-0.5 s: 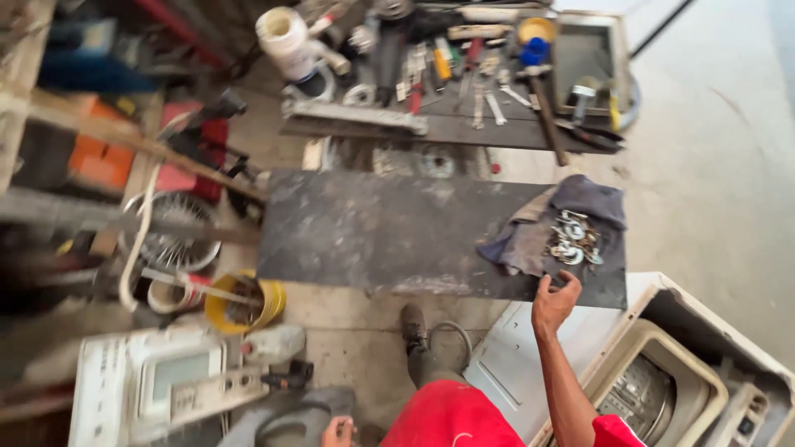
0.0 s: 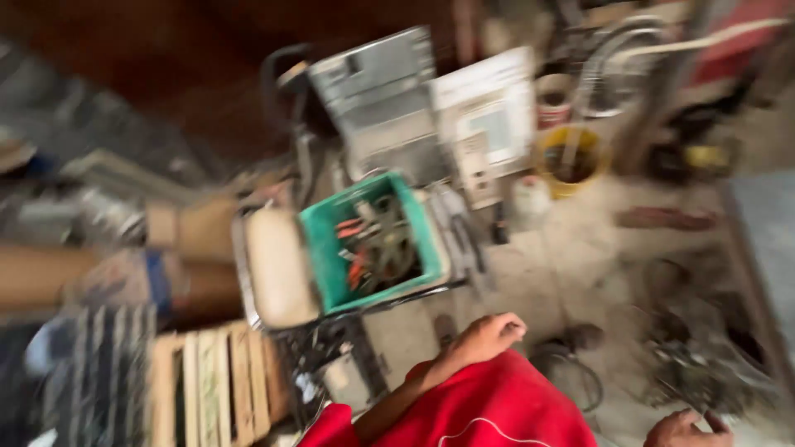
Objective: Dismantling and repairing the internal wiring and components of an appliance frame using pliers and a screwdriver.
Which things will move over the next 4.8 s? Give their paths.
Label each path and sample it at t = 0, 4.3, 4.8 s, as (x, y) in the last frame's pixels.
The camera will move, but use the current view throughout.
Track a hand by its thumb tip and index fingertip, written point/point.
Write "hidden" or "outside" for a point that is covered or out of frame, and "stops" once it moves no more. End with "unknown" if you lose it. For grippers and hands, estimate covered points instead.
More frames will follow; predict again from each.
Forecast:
left hand: (518, 332)/(522, 332) (412, 254)/(420, 229) (422, 254)/(426, 236)

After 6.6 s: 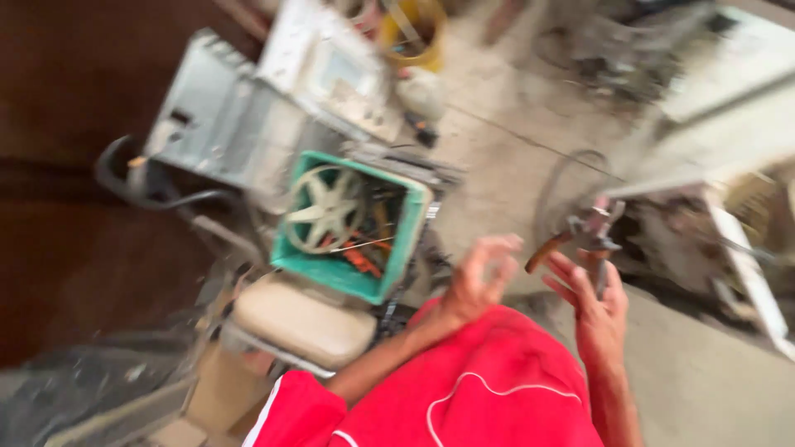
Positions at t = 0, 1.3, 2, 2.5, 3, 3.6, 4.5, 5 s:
pliers with yellow and black handles: (584, 240) outside outside outside outside outside outside outside
wire bundle with plastic connector: (744, 252) (744, 252) (714, 259) (738, 249) (719, 243) (731, 249) (747, 249) (745, 242)
left hand: (516, 265)/(513, 250) outside (749, 306)/(746, 289) (779, 291)/(774, 278) (775, 284)/(747, 284) (745, 318)/(754, 282) (759, 295)/(761, 294) (785, 289)/(785, 292)
right hand: (575, 271)/(576, 251) outside outside outside outside outside outside outside

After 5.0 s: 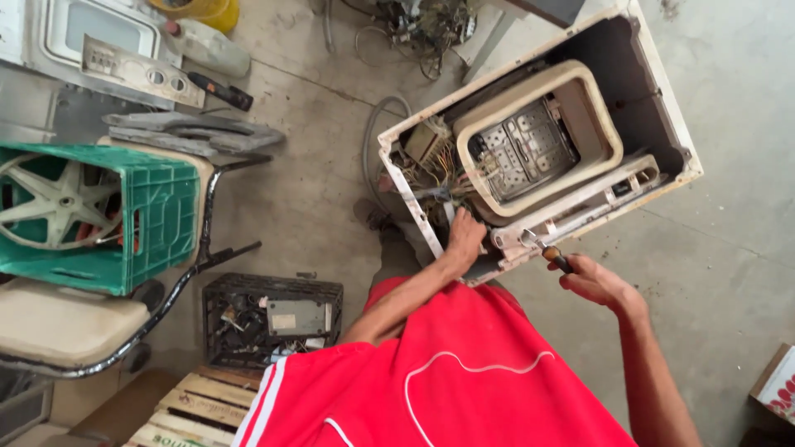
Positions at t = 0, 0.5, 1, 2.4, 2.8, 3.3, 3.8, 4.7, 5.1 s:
pliers with yellow and black handles: (549, 253) (549, 259) (530, 242) (485, 184) (483, 188) (480, 189) (485, 186) (503, 229) (504, 222)
left hand: (473, 230)/(474, 233) (482, 250)/(475, 246) (450, 217)/(440, 205) (456, 223)/(454, 219) (455, 217)/(453, 217) (455, 216)/(453, 218) (455, 214)/(453, 218) (460, 221)/(458, 215) (463, 217)/(461, 212)
right hand: (564, 281)/(551, 268) (560, 291)/(552, 282) (550, 268)/(545, 259) (489, 220)/(483, 205) (488, 212)/(482, 201) (485, 209)/(480, 202) (481, 205)/(478, 199) (527, 234)/(520, 217) (526, 224)/(523, 217)

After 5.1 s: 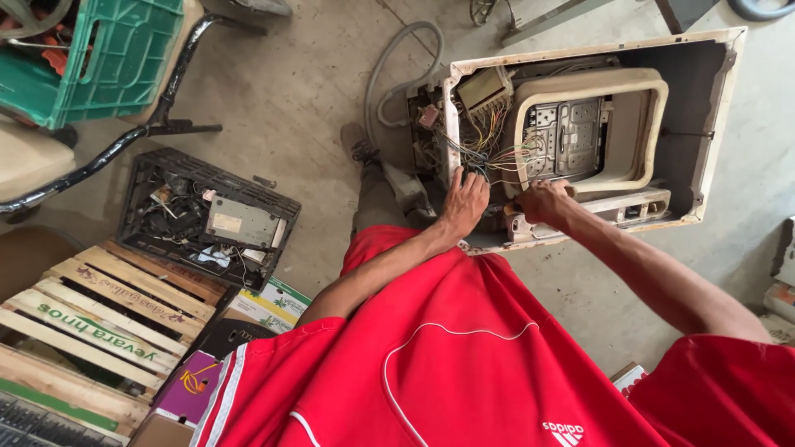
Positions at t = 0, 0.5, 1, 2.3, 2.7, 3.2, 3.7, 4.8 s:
pliers with yellow and black handles: (511, 207) (510, 214) (500, 240) (472, 234) (507, 238) (527, 223) (525, 213) (513, 212)
wire bundle with plastic connector: (476, 159) (476, 160) (476, 163) (478, 166) (478, 162) (492, 166) (490, 158) (484, 157)
left hand: (484, 190)/(484, 185) (484, 203)/(483, 186) (480, 191)/(480, 183) (466, 205)/(474, 181) (464, 211)/(471, 182) (483, 189)/(482, 190) stops
right hand: (532, 217)/(529, 208) (525, 228)/(536, 216) (507, 252)/(528, 241) (459, 260)/(486, 256) (517, 268)/(521, 251) (550, 232)/(547, 229) (543, 226)/(547, 206) (534, 224)/(538, 212)

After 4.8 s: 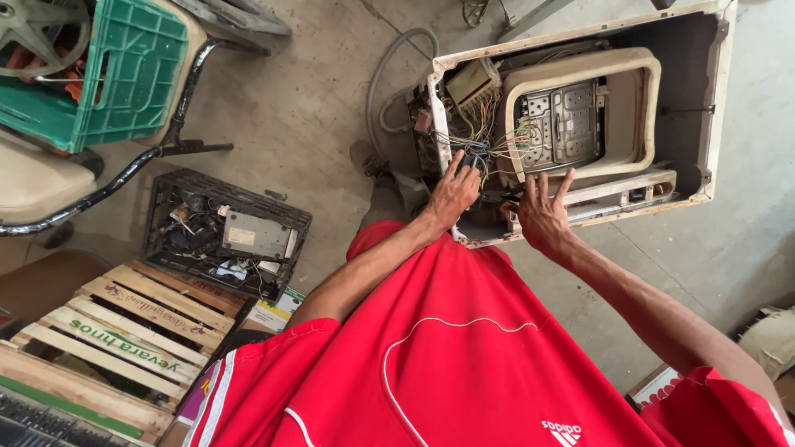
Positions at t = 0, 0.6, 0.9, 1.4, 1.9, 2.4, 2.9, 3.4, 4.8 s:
pliers with yellow and black handles: (509, 201) (510, 200) (509, 199) (522, 178) (523, 170) (519, 172) (520, 173) (520, 171) (533, 226)
right hand: (531, 211)/(535, 199) (532, 215)/(533, 198) (531, 209)/(530, 188) (540, 209)/(524, 176) (544, 197)/(528, 173) (536, 193)/(526, 175) (535, 192)/(528, 178) (528, 188)/(523, 176) (541, 260)/(536, 257)

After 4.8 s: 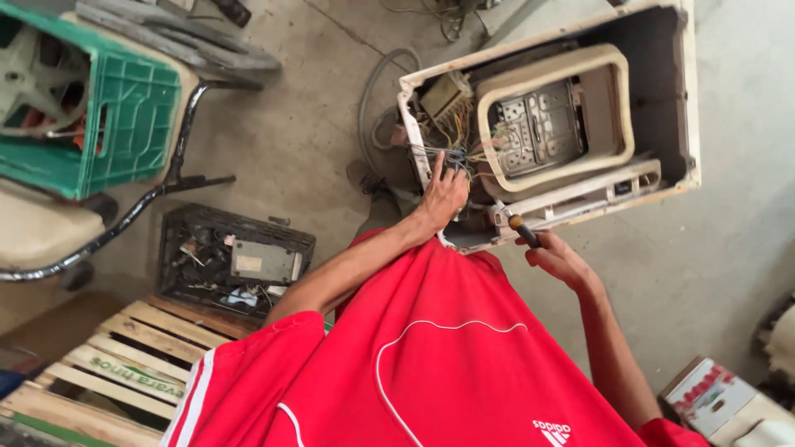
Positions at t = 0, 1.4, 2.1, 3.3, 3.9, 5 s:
pliers with yellow and black handles: (518, 226) (498, 254) (533, 226) (511, 203) stops
wire bundle with plastic connector: (457, 158) (471, 178) (465, 168) (478, 156) stops
left hand: (462, 185)/(462, 182) (476, 237)/(468, 228) (462, 221)/(467, 209) (484, 184)/(486, 183) (484, 187)/(492, 188) (493, 182)/(494, 183)
right hand: (528, 259)/(524, 257) (505, 282)/(476, 254) (550, 259)/(546, 244) (532, 216)/(533, 197) (534, 219)/(535, 204) (531, 203)/(532, 192)

